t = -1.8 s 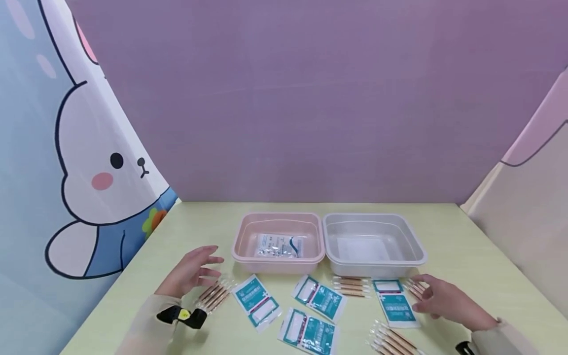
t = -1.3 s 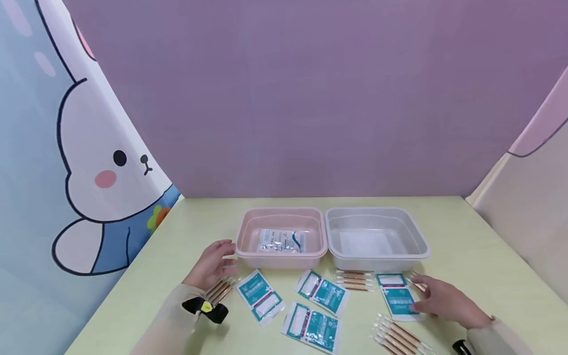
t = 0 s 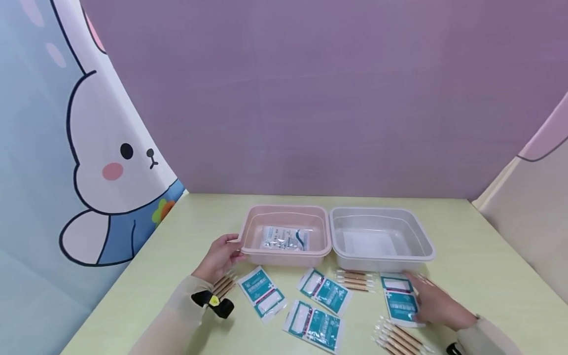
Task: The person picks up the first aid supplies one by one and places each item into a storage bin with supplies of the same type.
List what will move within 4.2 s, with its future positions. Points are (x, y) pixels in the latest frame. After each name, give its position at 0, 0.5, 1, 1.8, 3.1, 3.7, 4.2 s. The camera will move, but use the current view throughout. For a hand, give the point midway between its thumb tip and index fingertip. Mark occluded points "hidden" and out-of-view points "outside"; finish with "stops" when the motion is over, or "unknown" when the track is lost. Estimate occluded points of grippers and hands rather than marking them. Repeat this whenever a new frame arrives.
teal and white sachet: (402, 300) (402, 300) (400, 301) (405, 292) (349, 251) (334, 236) (324, 236)
right hand: (408, 295) (413, 295) (414, 298) (418, 285) (360, 246) (345, 231) (336, 230)

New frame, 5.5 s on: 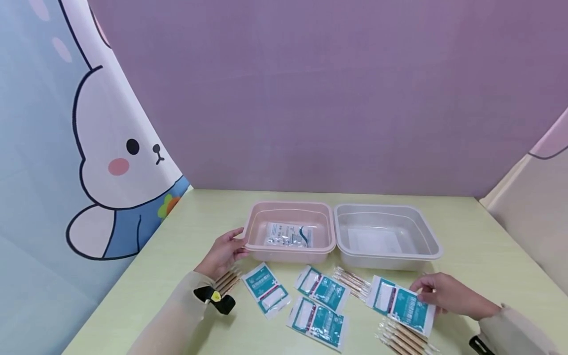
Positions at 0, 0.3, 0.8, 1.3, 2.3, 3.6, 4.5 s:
teal and white sachet: (401, 305) (390, 315) stops
clear pack of brown cotton swabs: (353, 283) (353, 283) (353, 283) (350, 282) (345, 283) (318, 255) (301, 229)
right hand: (414, 297) (403, 293) (365, 285) (354, 281) (350, 285) (323, 254) (307, 230)

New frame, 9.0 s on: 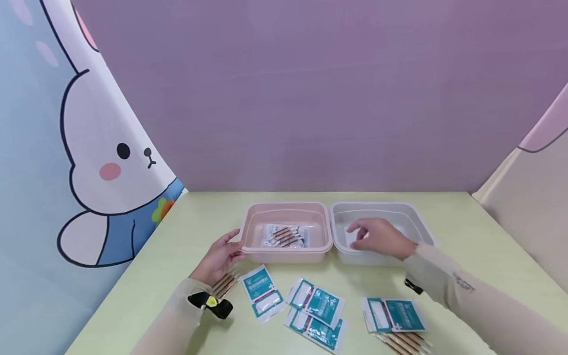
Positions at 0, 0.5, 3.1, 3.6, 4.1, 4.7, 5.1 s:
clear pack of brown cotton swabs: hidden (435, 285) hidden (465, 279) (437, 257) (370, 222) (336, 219)
right hand: (347, 241) (433, 266) unknown

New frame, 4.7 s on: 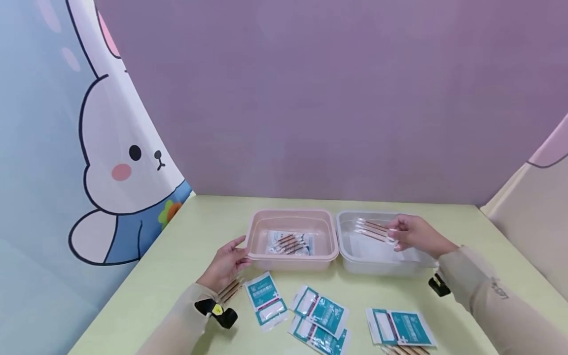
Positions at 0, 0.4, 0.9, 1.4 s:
clear pack of brown cotton swabs: (376, 231) (342, 227) (318, 220) (297, 218)
right hand: (385, 234) (352, 227) (327, 220) (306, 215)

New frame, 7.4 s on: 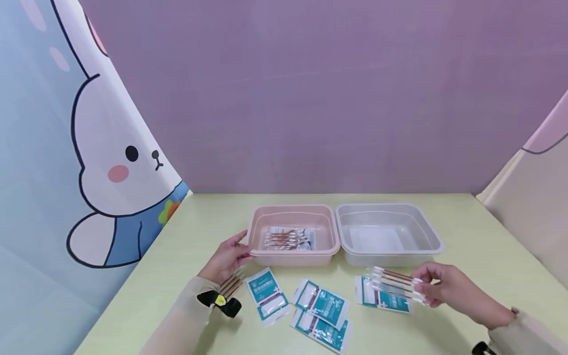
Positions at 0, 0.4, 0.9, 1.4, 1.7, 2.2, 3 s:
clear pack of brown cotton swabs: (397, 284) (381, 274) (370, 266) (355, 251) (346, 246) (327, 232) hidden
right hand: (411, 287) (395, 277) (384, 271) (366, 254) (355, 247) (337, 232) unknown

